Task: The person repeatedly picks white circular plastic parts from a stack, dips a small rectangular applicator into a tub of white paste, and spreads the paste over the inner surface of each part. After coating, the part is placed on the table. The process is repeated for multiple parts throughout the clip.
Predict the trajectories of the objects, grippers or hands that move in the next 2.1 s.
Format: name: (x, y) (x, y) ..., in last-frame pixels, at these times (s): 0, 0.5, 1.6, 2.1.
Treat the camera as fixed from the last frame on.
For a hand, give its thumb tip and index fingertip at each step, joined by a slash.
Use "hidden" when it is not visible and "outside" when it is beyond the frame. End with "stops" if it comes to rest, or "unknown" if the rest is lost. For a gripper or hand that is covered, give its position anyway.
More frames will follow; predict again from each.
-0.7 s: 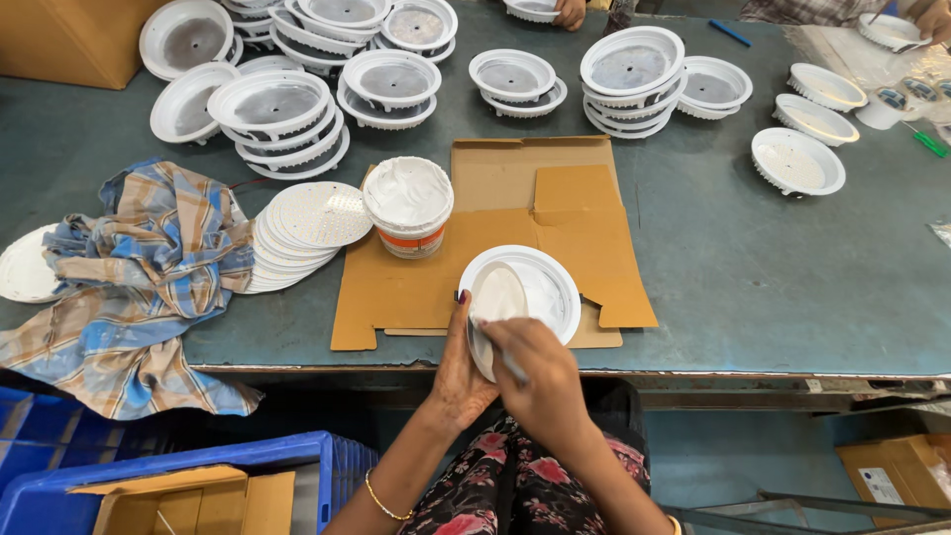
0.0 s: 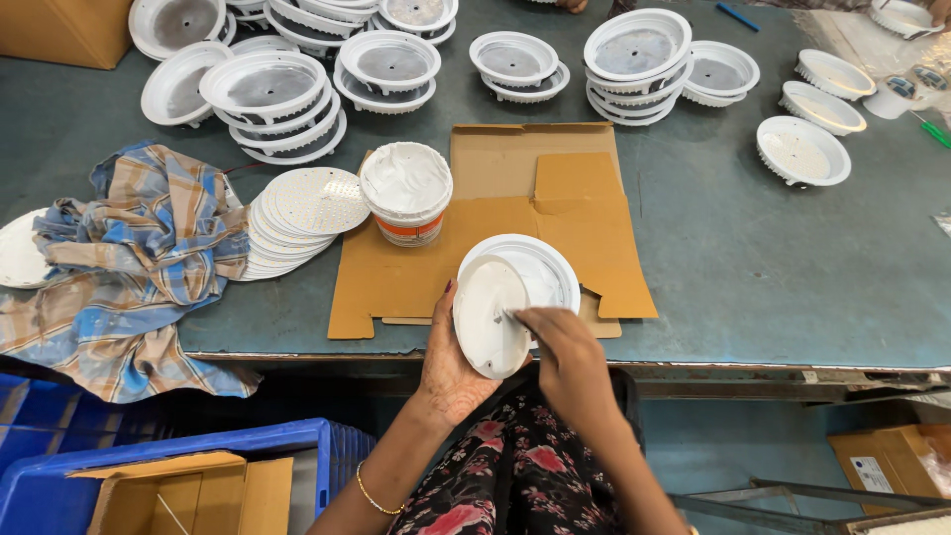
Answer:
flat white circular plate: (492, 317) (495, 307) (516, 294) (538, 281)
small rectangular applicator: (516, 318) (509, 345) (742, 292) (731, 293)
white round plastic housing: (525, 285) (525, 285) (525, 285) (556, 274)
left hand: (446, 282)/(502, 280) (443, 276)/(508, 269) (507, 297)/(477, 250) (497, 290)/(480, 270)
right hand: (539, 338)/(520, 310) (532, 370)/(513, 332) (735, 294)/(743, 279) (725, 292)/(735, 280)

